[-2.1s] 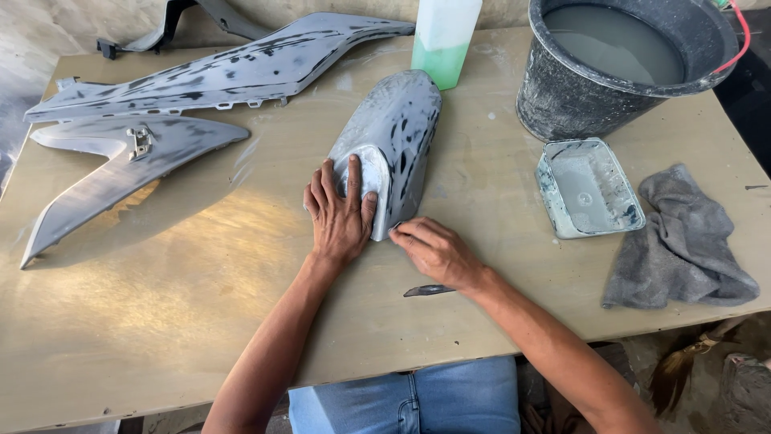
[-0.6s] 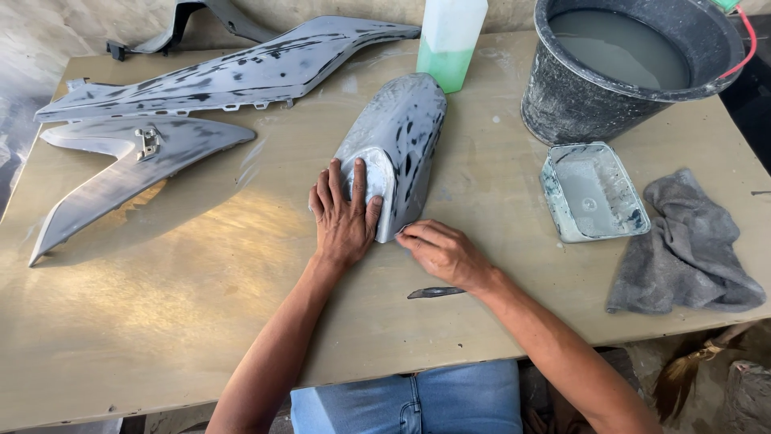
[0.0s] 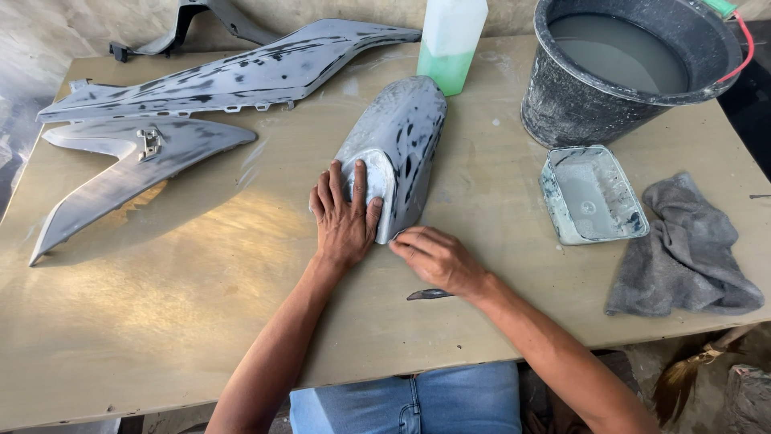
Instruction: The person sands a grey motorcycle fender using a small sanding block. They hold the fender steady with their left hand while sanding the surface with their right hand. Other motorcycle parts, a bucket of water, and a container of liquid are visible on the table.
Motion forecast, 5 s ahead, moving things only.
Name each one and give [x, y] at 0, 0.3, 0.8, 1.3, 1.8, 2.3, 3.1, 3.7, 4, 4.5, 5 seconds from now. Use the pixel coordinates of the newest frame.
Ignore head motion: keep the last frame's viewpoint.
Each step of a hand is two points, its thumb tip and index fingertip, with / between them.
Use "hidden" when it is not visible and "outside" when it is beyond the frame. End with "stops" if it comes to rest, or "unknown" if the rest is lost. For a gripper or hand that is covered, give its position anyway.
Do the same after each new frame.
small sanding block: [394, 239] [395, 236] [398, 232] [399, 232] [403, 225] [394, 237] [406, 222] [404, 218] [397, 225] [398, 222] [392, 234]
right hand: [404, 247]/[396, 247] [404, 245]/[395, 243] [405, 242]/[398, 242] [410, 242]/[401, 241] [412, 237]/[402, 236] [403, 247]/[392, 245] [414, 234]/[403, 230] [413, 231]/[401, 227] [410, 238]/[394, 233] [410, 236]/[394, 230] [403, 246]/[387, 240]

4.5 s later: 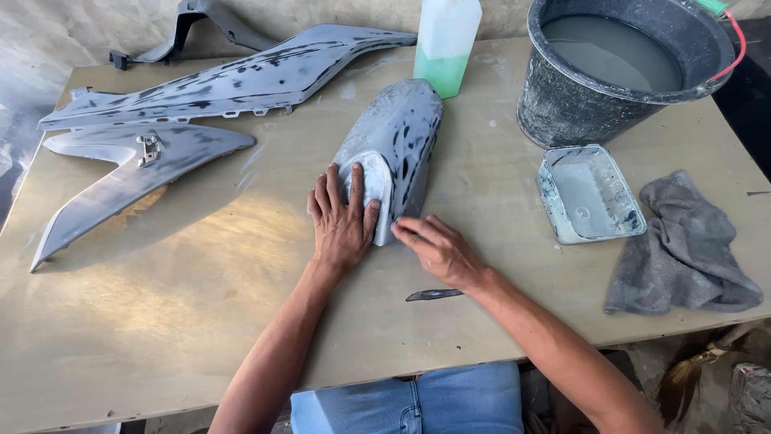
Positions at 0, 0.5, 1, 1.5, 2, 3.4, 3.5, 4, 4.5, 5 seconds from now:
small sanding block: [396, 223] [390, 235] [394, 219] [389, 236] [394, 229] [398, 224] [396, 230] [400, 227] [392, 239] [403, 226]
right hand: [409, 237]/[393, 231] [401, 247]/[385, 241] [407, 232]/[389, 222] [402, 248]/[385, 243] [407, 240]/[391, 236] [409, 235]/[395, 229] [406, 240]/[395, 237] [409, 237]/[400, 236] [401, 248]/[392, 247] [411, 236]/[402, 234]

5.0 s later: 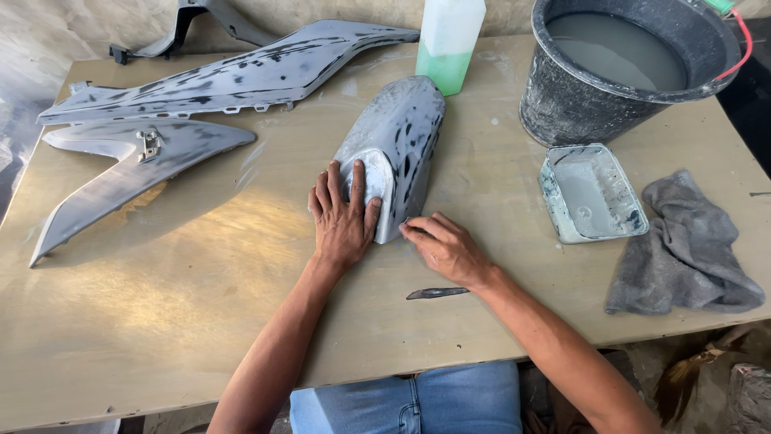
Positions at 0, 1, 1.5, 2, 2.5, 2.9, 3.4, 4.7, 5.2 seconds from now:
small sanding block: [405, 224] [404, 227] [397, 234] [394, 238] [405, 223] [395, 237] [403, 224] [402, 219] [421, 197]
right hand: [412, 235]/[403, 232] [410, 239]/[401, 234] [408, 243]/[397, 241] [403, 249]/[392, 245] [413, 234]/[403, 230] [405, 248]/[391, 244] [411, 237]/[400, 234] [413, 229]/[396, 223] [430, 211]/[413, 202]

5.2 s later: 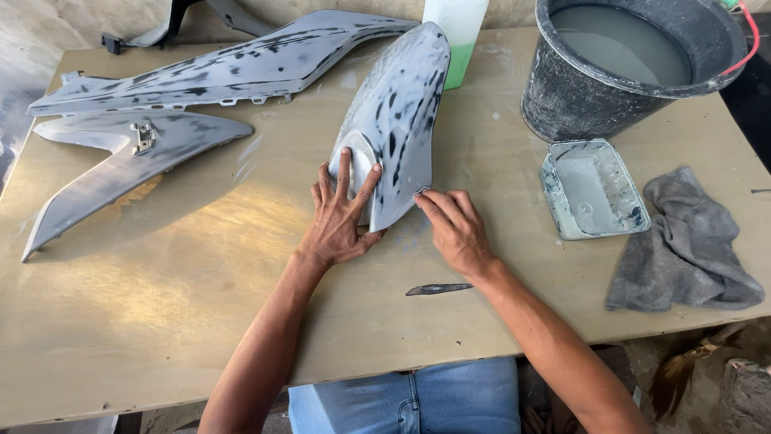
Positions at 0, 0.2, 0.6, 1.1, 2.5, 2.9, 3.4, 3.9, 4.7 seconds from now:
small sanding block: [422, 192] [397, 214] [413, 202] [407, 206] [414, 198] [406, 207] [396, 216] [400, 213] [412, 202]
right hand: [431, 206]/[413, 197] [411, 223]/[392, 218] [426, 213]/[409, 206] [419, 219]/[400, 211] [421, 211]/[406, 205] [415, 217]/[399, 213] [404, 226]/[391, 224] [409, 223]/[395, 222] [421, 213]/[404, 207]

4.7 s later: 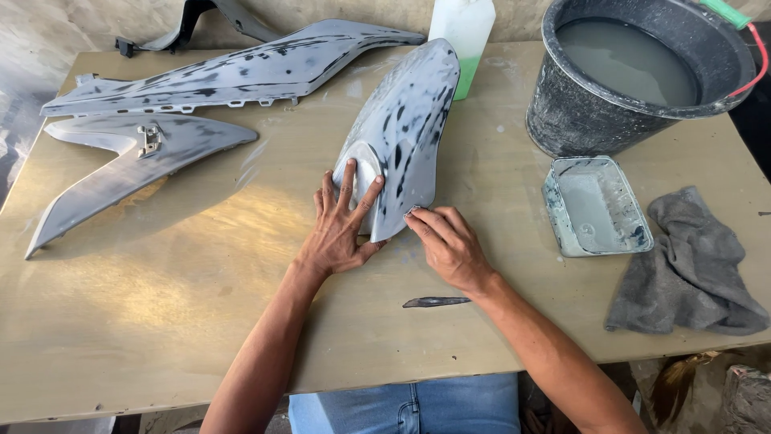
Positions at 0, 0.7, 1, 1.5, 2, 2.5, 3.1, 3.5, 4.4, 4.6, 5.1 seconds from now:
right hand: [420, 224]/[403, 217] [414, 232]/[401, 227] [417, 227]/[403, 223] [414, 228]/[399, 223] [415, 227]/[399, 221] [413, 223]/[398, 217] [419, 218]/[403, 212] [418, 220]/[402, 214] [422, 211]/[405, 207] [407, 227]/[389, 224] [422, 216]/[404, 210]

